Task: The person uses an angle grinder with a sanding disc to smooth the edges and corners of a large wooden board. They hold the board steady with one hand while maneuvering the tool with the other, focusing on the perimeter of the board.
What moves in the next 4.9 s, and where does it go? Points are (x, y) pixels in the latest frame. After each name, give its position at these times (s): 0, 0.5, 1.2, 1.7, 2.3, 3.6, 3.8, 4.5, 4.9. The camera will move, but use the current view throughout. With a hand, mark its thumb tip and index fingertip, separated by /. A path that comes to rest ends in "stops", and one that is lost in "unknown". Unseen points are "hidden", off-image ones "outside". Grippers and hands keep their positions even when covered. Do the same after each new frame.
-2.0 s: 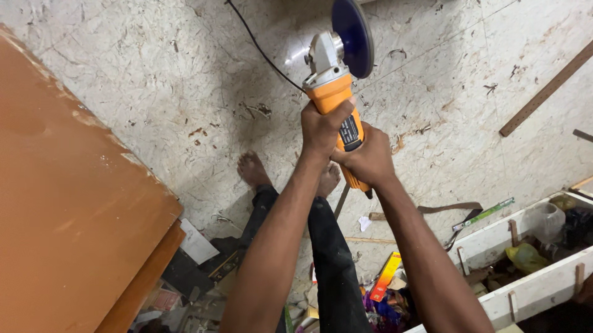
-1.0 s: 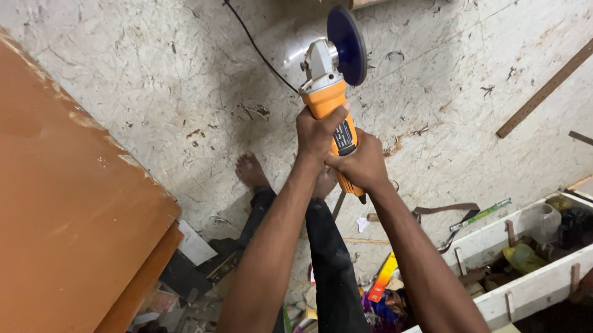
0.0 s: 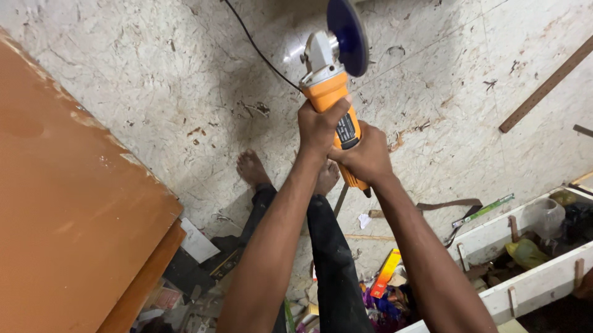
orange angle grinder with blue sanding disc: (330, 96) (329, 98) (331, 100) (330, 96) (324, 104) (259, 104) (258, 100) (263, 99) (263, 102)
left hand: (346, 99)/(343, 93) (347, 100)/(343, 96) (349, 100)/(344, 95) (345, 99)/(341, 93) (339, 109)/(337, 102) (270, 110)/(270, 99) (271, 104)/(270, 96) stops
right hand: (327, 151)/(344, 140) (327, 151)/(343, 140) (329, 152)/(343, 142) (326, 150)/(345, 139) (318, 156)/(338, 145) (253, 154)/(277, 133) (255, 151)/(277, 129) (264, 151)/(286, 129) (263, 154)/(285, 131)

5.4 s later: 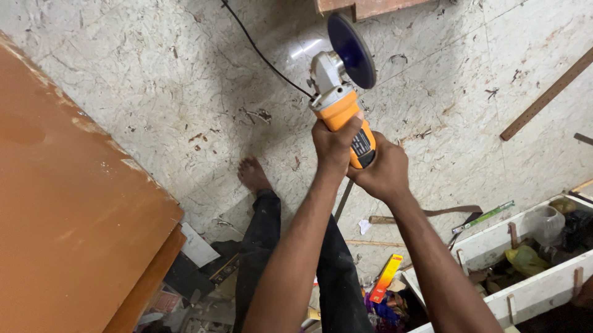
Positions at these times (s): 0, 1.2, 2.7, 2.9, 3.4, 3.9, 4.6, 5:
orange angle grinder with blue sanding disc: (341, 113) (343, 106) (209, 184) (203, 200) (223, 191) (241, 176) (250, 172) (273, 165)
left hand: (359, 115)/(353, 108) (362, 108)/(354, 99) (217, 185)/(226, 173) (210, 185)/(218, 177) (231, 192)/(232, 174) (245, 177)/(252, 164) (254, 173)/(252, 159) (284, 161)/(275, 147)
right hand: (344, 165)/(362, 143) (342, 159)/(363, 141) (470, 46)/(433, 31) (471, 63)/(435, 46) (400, 46)/(367, 36) (372, 46)/(340, 46) (347, 4)/(336, 11) (354, 135)/(348, 130)

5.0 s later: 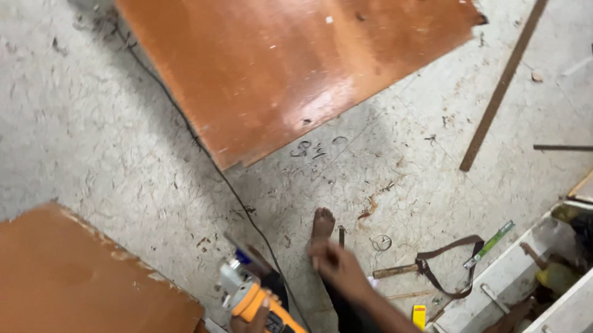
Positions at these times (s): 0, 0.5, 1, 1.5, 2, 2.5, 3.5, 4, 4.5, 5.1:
orange angle grinder with blue sanding disc: (252, 302) (349, 224) (403, 176) (409, 167) (410, 170) (390, 158) (363, 144) stops
left hand: (261, 297)/(254, 281) (373, 223)/(349, 209) (414, 191)/(391, 160) (415, 223)/(376, 171) (404, 225)/(381, 180) (387, 221)/(366, 177) (289, 120)/(276, 78) (292, 119)/(278, 79) (291, 123)/(277, 82) (292, 123)/(277, 84)
right hand: (316, 264)/(313, 255) (345, 253)/(363, 223) (381, 204)/(392, 188) (387, 202)/(388, 185) (390, 182)/(392, 182) (376, 168)/(374, 167) (363, 162)/(356, 157) stops

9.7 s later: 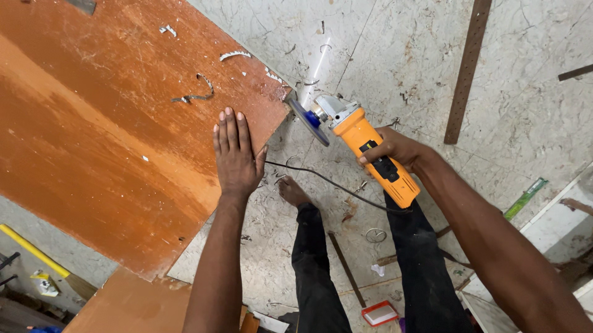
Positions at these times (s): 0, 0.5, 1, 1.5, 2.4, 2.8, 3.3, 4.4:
orange angle grinder with blue sanding disc: (360, 135) (361, 135) (363, 135) (365, 132) (369, 131) (366, 136) (369, 129) (400, 147)
left hand: (268, 145)/(238, 114) (268, 144)/(238, 112) (272, 146)/(243, 114) (272, 148)/(242, 116) (274, 151)/(242, 121) (269, 151)/(238, 124) (274, 151)/(244, 124) (279, 140)/(248, 109)
right hand: (362, 163)/(359, 155) (363, 162)/(360, 155) (366, 163)/(362, 156) (369, 159)/(365, 152) (375, 156)/(372, 149) (370, 160)/(367, 156) (374, 154)/(370, 148) (392, 174)/(395, 156)

